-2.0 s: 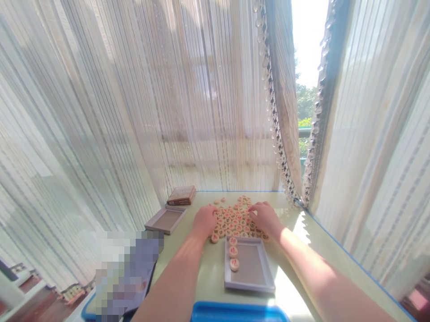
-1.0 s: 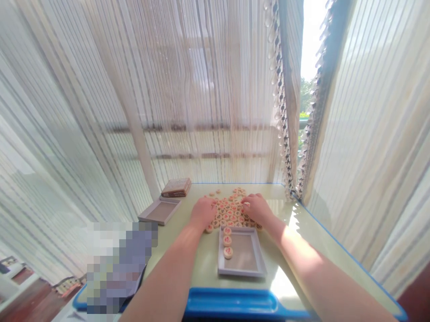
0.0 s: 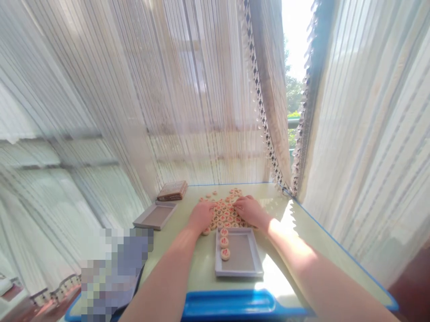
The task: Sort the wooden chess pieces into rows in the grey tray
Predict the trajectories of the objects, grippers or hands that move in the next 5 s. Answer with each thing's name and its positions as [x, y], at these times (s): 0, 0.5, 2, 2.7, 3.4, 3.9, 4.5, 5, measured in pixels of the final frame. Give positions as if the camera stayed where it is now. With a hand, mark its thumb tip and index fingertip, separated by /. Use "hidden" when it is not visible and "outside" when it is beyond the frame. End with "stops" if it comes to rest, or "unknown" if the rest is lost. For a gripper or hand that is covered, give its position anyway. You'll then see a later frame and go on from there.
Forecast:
round wooden chess piece with red character: hidden hidden hidden [229, 212] [240, 248] [238, 249] [227, 252] [226, 251]
left hand: [211, 209]/[218, 207] [206, 208]/[214, 203] [210, 206]/[214, 205] [215, 208]/[219, 208] [211, 212]/[216, 211] [205, 222]/[209, 225] stops
right hand: [236, 207]/[232, 208] [235, 209]/[230, 209] [232, 212]/[228, 212] [224, 218]/[225, 215] [244, 243]/[240, 242] [243, 253]/[240, 247] [231, 257]/[231, 252] [231, 257]/[233, 252]

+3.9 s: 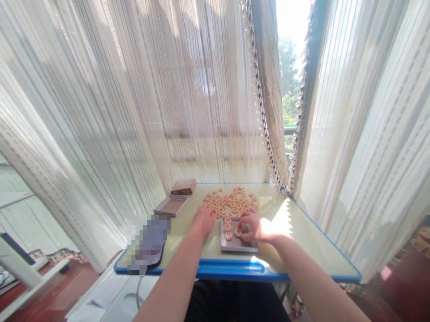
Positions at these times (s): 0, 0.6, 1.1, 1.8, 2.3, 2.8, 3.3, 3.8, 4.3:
round wooden chess piece with red character: [239, 233] [229, 234] stops
round wooden chess piece with red character: hidden hidden hidden hidden hidden hidden [235, 196] [240, 227] [240, 234]
right hand: [243, 235]/[240, 232] [232, 238]/[233, 234] [233, 237]/[234, 234] [238, 237]/[233, 240] [244, 215]/[237, 212] [234, 206]/[235, 207] [235, 200]/[235, 200] [240, 225]/[239, 223] [244, 235]/[240, 232]

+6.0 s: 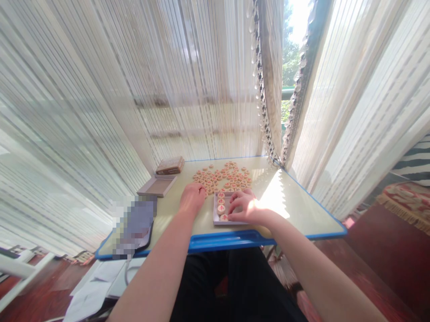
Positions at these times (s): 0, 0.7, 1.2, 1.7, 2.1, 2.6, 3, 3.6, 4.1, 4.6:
left hand: [201, 189]/[205, 193] [201, 190]/[204, 194] [201, 190]/[204, 195] [201, 190]/[204, 195] [201, 190]/[204, 195] [198, 188]/[203, 192] [198, 188]/[203, 192] [199, 180]/[205, 178] [220, 171]/[223, 171] [221, 173]/[223, 174]
right hand: [228, 218]/[229, 216] [222, 220]/[228, 216] [223, 217]/[228, 214] [224, 211]/[223, 211] [223, 215]/[221, 213] [223, 213]/[221, 209] [224, 211]/[223, 207] [237, 173]/[234, 169] [238, 174]/[235, 175] [238, 177]/[234, 177]

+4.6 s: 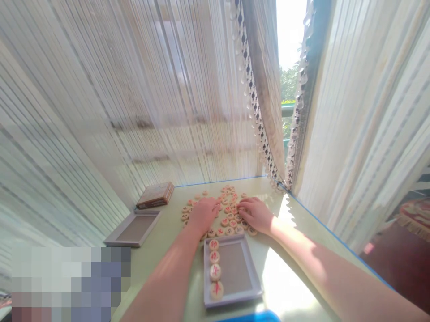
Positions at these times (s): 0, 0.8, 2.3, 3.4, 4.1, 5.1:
right hand: [241, 210]/[236, 208] [237, 220]/[230, 218] [236, 221]/[233, 220] [232, 214]/[230, 216] [230, 218]/[227, 215] [231, 221]/[223, 221]

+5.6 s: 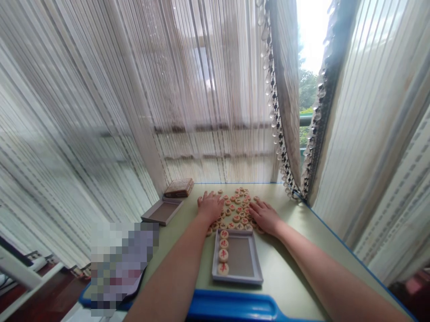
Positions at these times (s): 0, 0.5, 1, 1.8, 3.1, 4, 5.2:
left hand: [223, 200]/[222, 199] [213, 200]/[215, 198] [206, 202]/[210, 198] [208, 200]/[211, 199] [203, 200]/[208, 197] [209, 198]/[209, 197] [203, 202]/[210, 198]
right hand: [250, 212]/[246, 207] [250, 206]/[247, 205] [253, 209]/[249, 208] [257, 208]/[254, 207] [245, 206]/[240, 205] [223, 202]/[221, 201] [227, 198]/[225, 198]

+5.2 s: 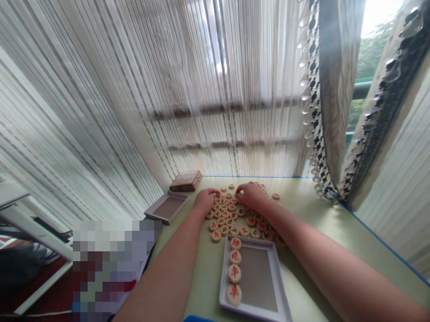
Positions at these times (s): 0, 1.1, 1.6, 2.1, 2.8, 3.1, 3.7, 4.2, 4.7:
left hand: [211, 196]/[219, 192] [225, 189]/[222, 187] [226, 191]/[227, 189] [220, 194]/[221, 192] [211, 198]/[214, 195] [211, 198]/[214, 194] [226, 200]/[227, 199] [234, 201]/[234, 200] [249, 206]/[251, 204]
right hand: [238, 193]/[236, 193] [244, 183]/[238, 182] [244, 182]/[239, 182] [238, 194]/[236, 192] [245, 195]/[241, 193] [245, 195]/[241, 193] [246, 196]/[243, 192] [252, 180]/[249, 180] [282, 208]/[279, 206]

